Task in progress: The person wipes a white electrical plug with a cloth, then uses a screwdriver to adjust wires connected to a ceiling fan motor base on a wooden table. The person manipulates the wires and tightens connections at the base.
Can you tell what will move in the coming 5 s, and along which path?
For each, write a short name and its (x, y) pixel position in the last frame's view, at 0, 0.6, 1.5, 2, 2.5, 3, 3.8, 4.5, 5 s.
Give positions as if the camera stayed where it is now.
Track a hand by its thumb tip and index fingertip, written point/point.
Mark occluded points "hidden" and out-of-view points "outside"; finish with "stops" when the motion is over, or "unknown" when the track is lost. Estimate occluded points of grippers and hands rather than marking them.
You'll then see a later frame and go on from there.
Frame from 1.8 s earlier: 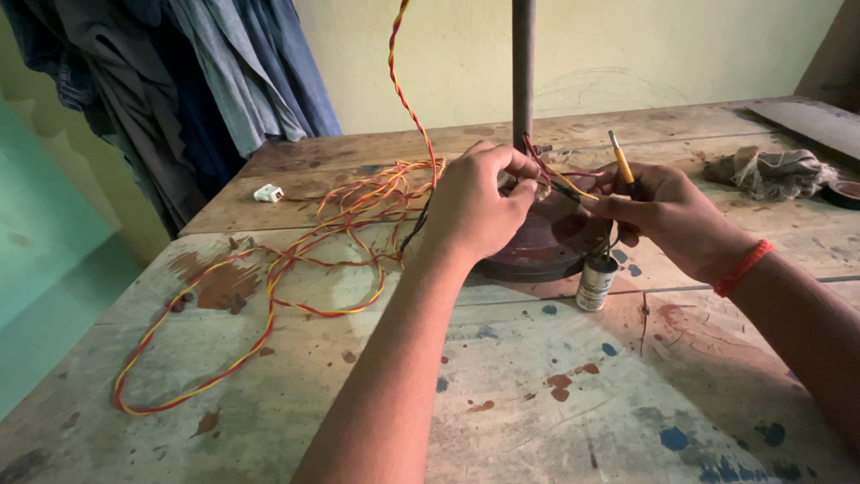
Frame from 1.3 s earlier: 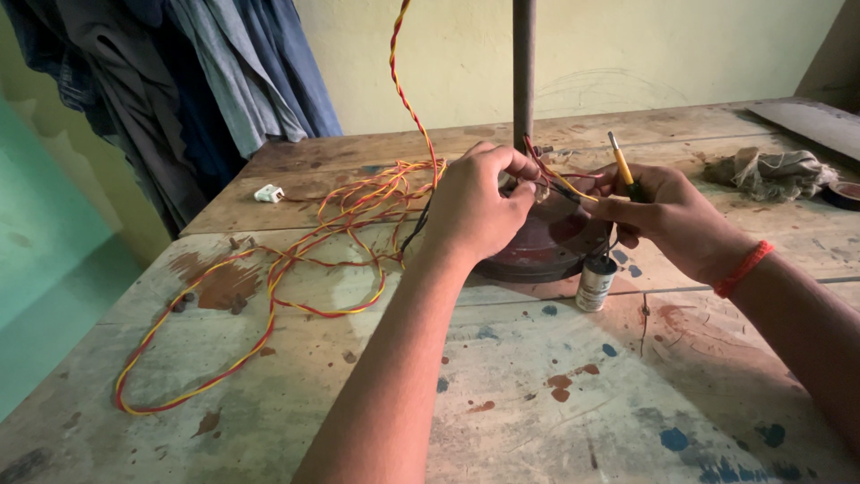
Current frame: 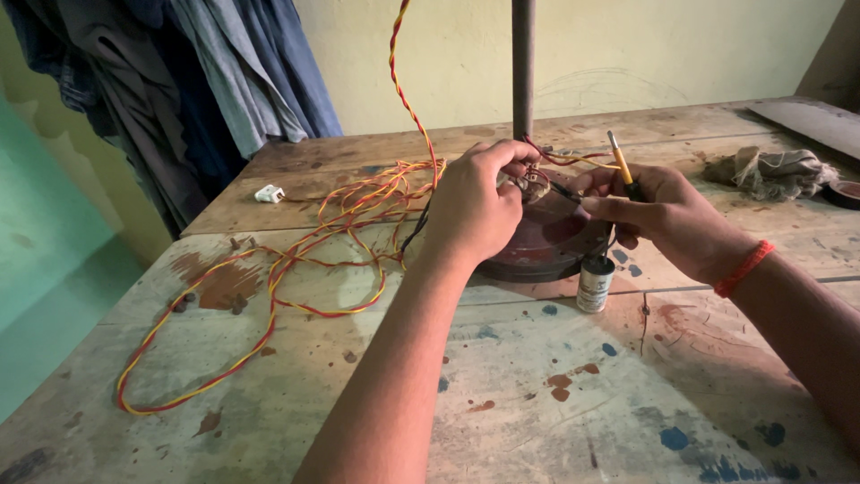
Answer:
left hand: (503, 184)/(533, 156) (509, 186)/(532, 158) (514, 189)/(534, 160) (523, 188)/(531, 160) (526, 183)/(529, 159) (530, 186)/(530, 165) stops
right hand: (593, 205)/(580, 197) (594, 206)/(577, 197) (605, 200)/(578, 191) (602, 204)/(588, 204) (600, 206)/(592, 214) (601, 212)/(581, 206) (598, 217)/(574, 197) (598, 215)/(581, 208) (601, 205)/(582, 207)

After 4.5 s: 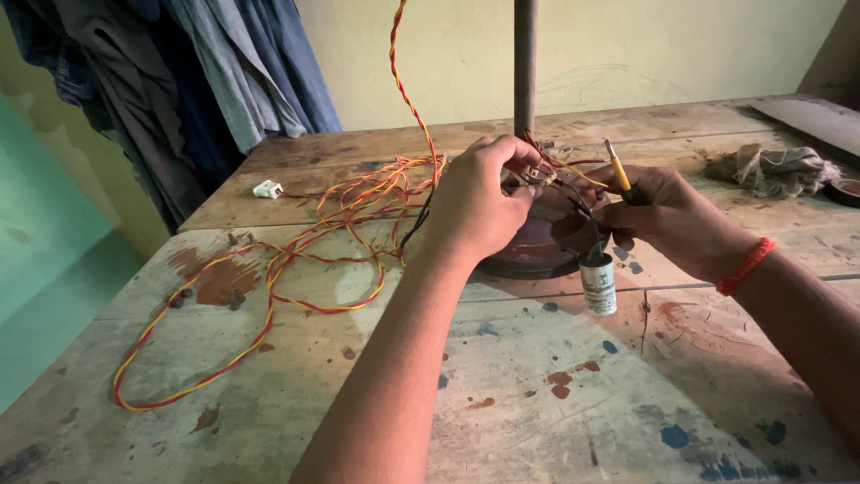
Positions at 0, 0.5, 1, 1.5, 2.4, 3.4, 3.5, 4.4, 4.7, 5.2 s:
white cylindrical capacitor: (598, 285) (593, 286) (597, 285) (602, 277) (608, 268) stops
left hand: (535, 189)/(533, 162) (536, 185)/(532, 160) (507, 167)/(518, 156) stops
right hand: (598, 213)/(581, 205) (601, 202)/(582, 205) (586, 208)/(574, 198) (595, 194)/(577, 197) (604, 185)/(581, 189) stops

